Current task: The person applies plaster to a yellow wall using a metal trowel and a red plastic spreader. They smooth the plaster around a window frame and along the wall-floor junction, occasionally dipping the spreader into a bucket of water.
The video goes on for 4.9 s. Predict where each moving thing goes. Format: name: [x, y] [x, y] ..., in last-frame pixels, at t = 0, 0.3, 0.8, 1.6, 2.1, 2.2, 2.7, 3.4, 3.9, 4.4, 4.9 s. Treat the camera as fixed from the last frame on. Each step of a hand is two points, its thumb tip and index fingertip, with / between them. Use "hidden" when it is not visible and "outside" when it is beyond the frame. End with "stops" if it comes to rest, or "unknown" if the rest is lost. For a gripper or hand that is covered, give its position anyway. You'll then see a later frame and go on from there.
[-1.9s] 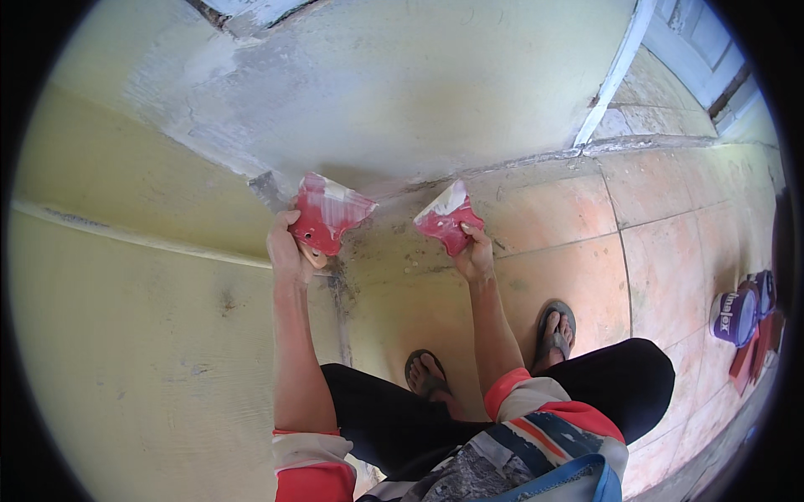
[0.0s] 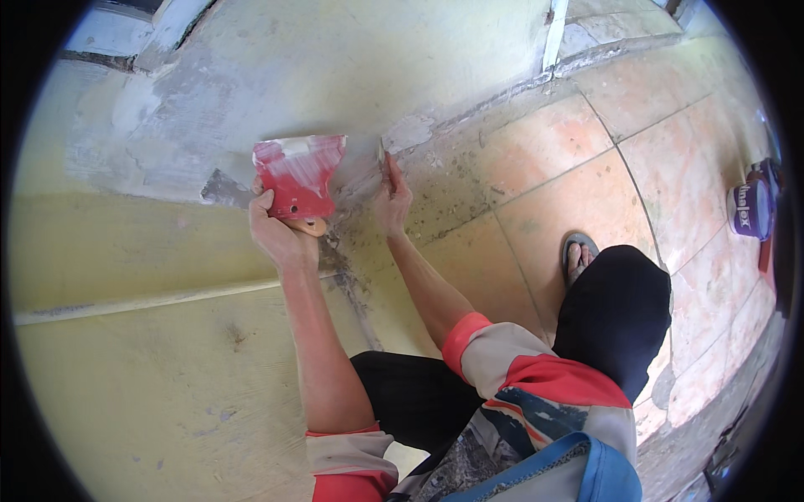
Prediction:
red plastic spreader: [299, 176] [294, 174] [305, 169] [291, 179] [320, 181] [334, 188] [336, 187] [312, 196] [304, 199] stops
red plastic spreader: [384, 166] [430, 153] [438, 122] [408, 134] [421, 153] [413, 140] [368, 170] [457, 156] [438, 140] [453, 149] [397, 151]
metal trowel with wooden handle: [235, 195] [229, 194] [238, 184] [227, 196] [256, 173] [272, 170] [290, 164] [253, 186] [244, 190] [245, 189] [240, 195]
left hand: [267, 191]/[265, 170] [264, 192]/[261, 170] [273, 186]/[270, 165] [259, 197]/[256, 175] [284, 187]/[289, 164] [298, 188]/[309, 169] [306, 183]/[315, 175] [282, 199]/[286, 178] [274, 203]/[276, 183] [275, 202]/[278, 182] [271, 204]/[271, 185]
right hand: [395, 174]/[403, 145] [428, 159]/[438, 144] [424, 127]/[447, 115] [397, 148]/[409, 124] [434, 165]/[429, 140] [424, 154]/[403, 131] [374, 173]/[345, 161] [466, 155]/[466, 149] [438, 133]/[441, 132] [455, 151]/[462, 139] [395, 166]/[401, 139]

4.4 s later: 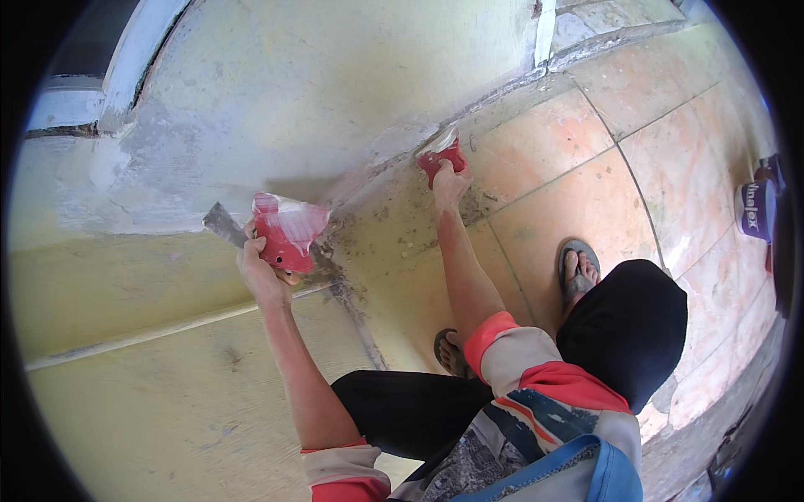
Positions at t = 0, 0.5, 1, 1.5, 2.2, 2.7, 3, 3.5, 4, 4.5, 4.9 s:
red plastic spreader: [289, 231] [285, 234] [282, 243] [281, 239] [282, 239] [276, 243] [285, 236] [282, 238] [279, 245] [284, 232] [280, 229]
red plastic spreader: [441, 158] [379, 170] [401, 142] [450, 144] [373, 209] [352, 216] [412, 151] [376, 191] [365, 201] [379, 195] [347, 223]
metal trowel with wooden handle: [230, 227] [227, 233] [222, 242] [225, 239] [224, 240] [220, 247] [226, 235] [223, 237] [220, 246] [230, 232] [247, 230]
left hand: [259, 239]/[261, 216] [256, 240]/[256, 219] [251, 253]/[252, 234] [254, 250]/[255, 229] [253, 252]/[252, 230] [246, 253]/[246, 232] [255, 249]/[258, 223] [254, 251]/[257, 224] [248, 261]/[249, 236] [258, 244]/[260, 226] [267, 250]/[270, 226]
right hand: [443, 161]/[450, 147] [379, 185]/[382, 156] [386, 155]/[402, 134] [441, 156]/[449, 132] [363, 217]/[368, 187] [351, 234]/[351, 208] [407, 167]/[416, 141] [377, 206]/[372, 173] [366, 220]/[364, 189] [385, 207]/[379, 182] [353, 210]/[345, 194]

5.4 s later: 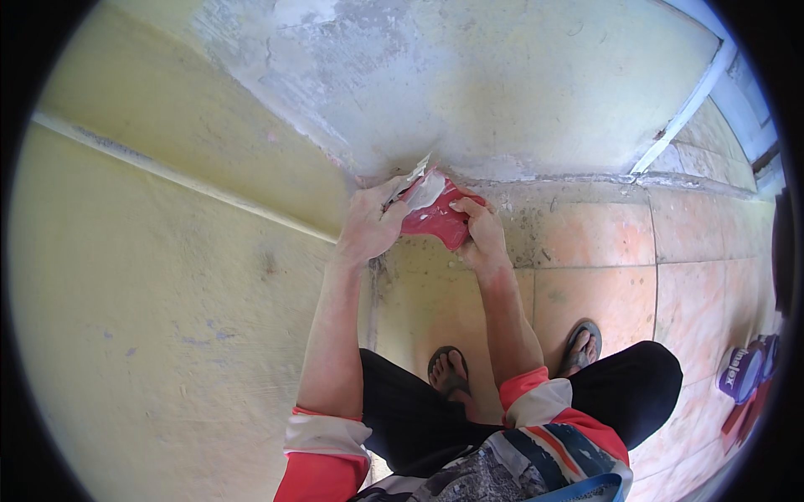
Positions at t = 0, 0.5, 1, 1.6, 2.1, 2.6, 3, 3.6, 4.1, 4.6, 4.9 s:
red plastic spreader: [400, 193] [391, 212] [376, 178] [354, 161] [351, 165] [345, 165] [347, 163] [334, 166] [336, 164] [331, 168] [328, 175]
red plastic spreader: [438, 211] [449, 202] [485, 202] [479, 182] [483, 192] [446, 195] [441, 182] [439, 186] [450, 188] [464, 196] [435, 169]
metal trowel with wooden handle: [407, 179] [387, 203] [334, 154] [322, 143] [322, 147] [315, 150] [317, 150] [300, 157] [301, 160] [293, 167] [286, 180]
left hand: [397, 202]/[409, 177] [372, 229]/[383, 203] [354, 182]/[356, 169] [342, 168]/[343, 140] [342, 173]/[343, 148] [335, 176]/[338, 151] [337, 175]/[335, 146] [324, 184]/[320, 153] [324, 188]/[323, 153] [318, 190]/[316, 153] [319, 198]/[316, 160]
right hand: [453, 203]/[449, 187] [470, 200]/[464, 179] [486, 209]/[497, 193] [467, 189]/[491, 169] [477, 200]/[495, 182] [445, 204]/[459, 189] [437, 176]/[445, 172] [436, 194]/[451, 177] [426, 188]/[442, 171] [451, 204]/[474, 179] [410, 176]/[440, 160]

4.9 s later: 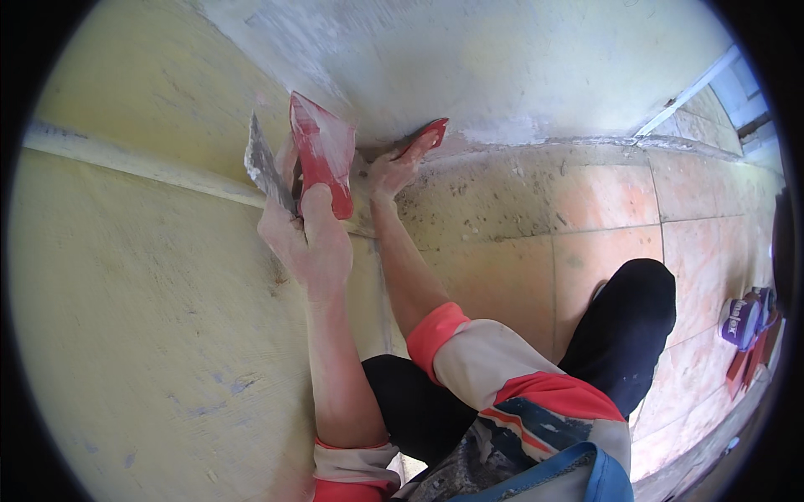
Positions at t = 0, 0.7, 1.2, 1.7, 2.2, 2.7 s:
red plastic spreader: [427, 137] [392, 138] [431, 172] [418, 164] [445, 159] [392, 168]
metal trowel with wooden handle: [266, 166] [254, 183] [244, 190] [248, 171] [253, 157] [251, 158]
left hand: [316, 183]/[304, 134] [306, 195]/[285, 141] [310, 183]/[285, 140] [307, 177]/[287, 129] [299, 180]/[282, 130] [302, 181]/[291, 136]
right hand: [399, 148]/[432, 127] [371, 151]/[395, 130] [446, 179]/[453, 163] [424, 162]/[426, 155] [450, 165]/[455, 145] [404, 165]/[402, 157]

